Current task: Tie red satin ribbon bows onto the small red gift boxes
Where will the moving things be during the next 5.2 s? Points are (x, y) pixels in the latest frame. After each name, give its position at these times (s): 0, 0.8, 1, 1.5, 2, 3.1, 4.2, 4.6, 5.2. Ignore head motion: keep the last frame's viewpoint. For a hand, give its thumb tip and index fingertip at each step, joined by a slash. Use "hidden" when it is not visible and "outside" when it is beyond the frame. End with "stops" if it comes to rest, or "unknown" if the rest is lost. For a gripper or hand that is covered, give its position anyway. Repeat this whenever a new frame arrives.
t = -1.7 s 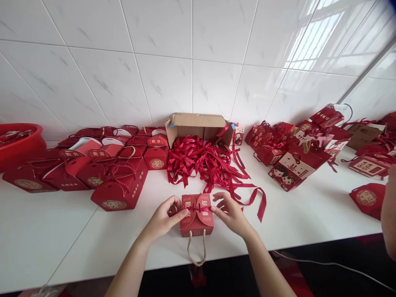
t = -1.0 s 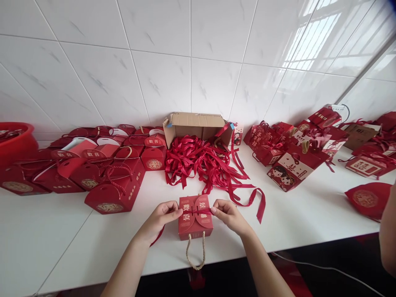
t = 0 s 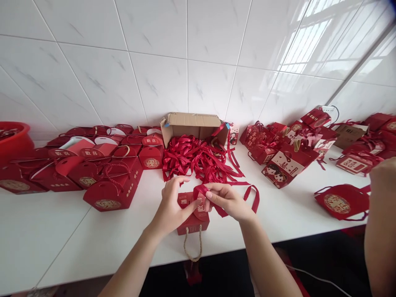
red satin ribbon: (200, 194) (195, 200) (193, 201) (194, 201) (190, 199) (191, 199) (189, 201) (190, 200) (193, 200)
left hand: (194, 198)/(187, 183) (187, 193)/(187, 196) (185, 193)/(185, 196) (184, 200)/(181, 198) (177, 203)/(165, 219) (186, 204)/(189, 204) (188, 203)/(186, 204) (187, 202)/(188, 202) (187, 207)/(189, 207)
right hand: (207, 195)/(199, 195) (196, 201)/(191, 196) (194, 201)/(188, 200) (195, 200)/(192, 203) (193, 201)/(189, 203) (193, 201)/(196, 200) (193, 207)/(189, 202) (193, 202)/(191, 210) (193, 206)/(188, 210)

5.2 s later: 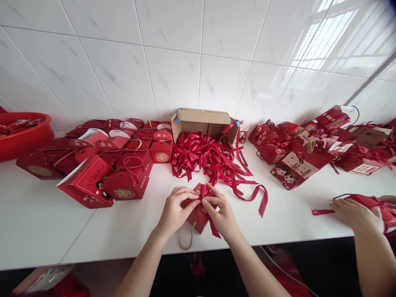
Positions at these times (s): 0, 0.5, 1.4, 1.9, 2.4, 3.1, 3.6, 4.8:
red satin ribbon: (203, 195) (198, 207) (195, 217) (194, 213) (196, 216) (196, 215) (198, 213) (200, 211)
left hand: (197, 200)/(199, 201) (194, 199)/(198, 203) (192, 195)/(192, 200) (190, 211)/(191, 204) (196, 204)/(190, 205) (200, 202)/(190, 205) (204, 205)/(200, 207) (203, 205)/(199, 206)
right hand: (203, 200)/(198, 204) (210, 215)/(206, 199) (208, 210)/(191, 214) (205, 213)/(192, 215) unknown

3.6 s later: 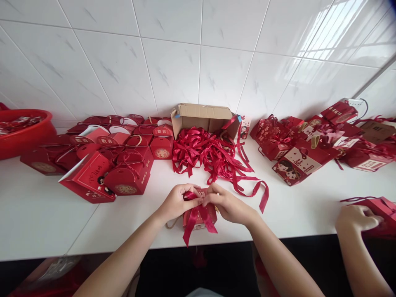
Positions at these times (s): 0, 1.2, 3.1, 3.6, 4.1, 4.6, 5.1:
small red gift box with gold rope handle: (200, 210) (200, 211) (341, 152) (262, 141) (259, 146) stops
red satin ribbon: (197, 208) (199, 207) (355, 142) (268, 135) (263, 139) stops
small red gift box with red cord handle: (126, 177) (126, 177) (126, 177) (126, 177) (126, 177) (127, 188) (179, 194)
right hand: (213, 202)/(204, 210) (213, 195)/(220, 200) (317, 153)/(361, 144) (258, 145)/(275, 138) (247, 166)/(256, 153) (231, 202)/(229, 193) (231, 209)/(226, 203)

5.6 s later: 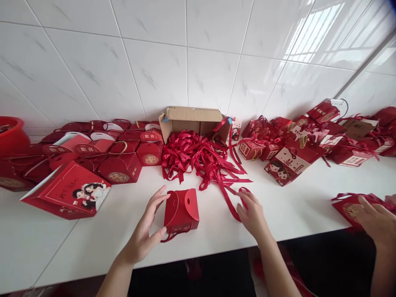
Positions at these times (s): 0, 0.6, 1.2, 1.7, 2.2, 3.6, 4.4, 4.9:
small red gift box with red cord handle: (181, 210) (184, 214) (187, 214) (187, 214) (183, 216) (188, 217) stops
red satin ribbon: (237, 198) (232, 210) (236, 201) (234, 200) (203, 203) (164, 208) (190, 208) (195, 206)
left hand: (167, 220)/(169, 196) (180, 212)/(189, 203) (186, 209)/(192, 205) (183, 205)/(188, 207) (173, 210)/(174, 199) (153, 213)/(150, 220) (168, 210)/(165, 216) (163, 214)/(161, 213)
right hand: (238, 204)/(233, 194) (225, 191)/(225, 194) (218, 218)/(210, 224) (204, 210)/(201, 211) (227, 186)/(223, 187) (200, 196)/(196, 194) (223, 206)/(219, 213) (218, 212)/(214, 217)

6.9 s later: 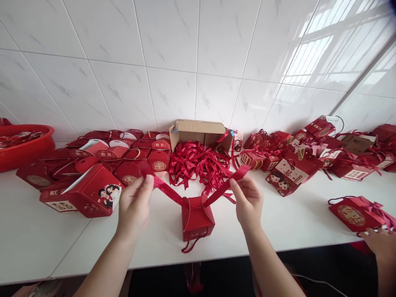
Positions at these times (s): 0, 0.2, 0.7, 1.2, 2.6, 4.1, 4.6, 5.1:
small red gift box with red cord handle: (197, 218) (196, 223) (197, 231) (198, 229) (197, 220) stops
red satin ribbon: (207, 200) (206, 204) (211, 199) (203, 180) (199, 208) (196, 214) stops
right hand: (233, 181)/(233, 182) (234, 174)/(230, 177) (219, 171)/(218, 177) (202, 190)/(199, 187) (244, 201)/(238, 197) (208, 217)/(215, 221) (212, 214)/(221, 212) (218, 215)/(222, 212)

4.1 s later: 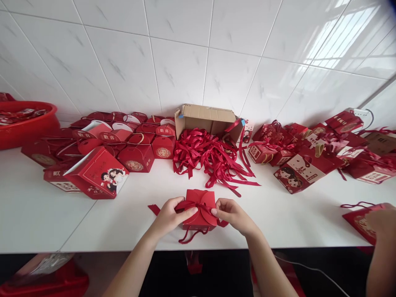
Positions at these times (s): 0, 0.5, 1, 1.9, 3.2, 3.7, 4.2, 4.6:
red satin ribbon: (200, 205) (201, 206) (200, 207) (205, 199) (204, 198) (207, 196) (204, 195) (201, 196)
left hand: (198, 207)/(195, 208) (195, 206)/(189, 211) (189, 200)/(177, 212) (199, 195)/(193, 189) (216, 186)/(208, 213) (209, 190)/(209, 186) (197, 205)/(198, 205) (194, 205)/(197, 208)
right hand: (212, 210)/(219, 214) (217, 207)/(225, 205) (223, 208)/(227, 205) (209, 204)/(203, 198) (204, 205)/(199, 212) (203, 201)/(205, 215) (205, 201)/(210, 203) (206, 204)/(202, 202)

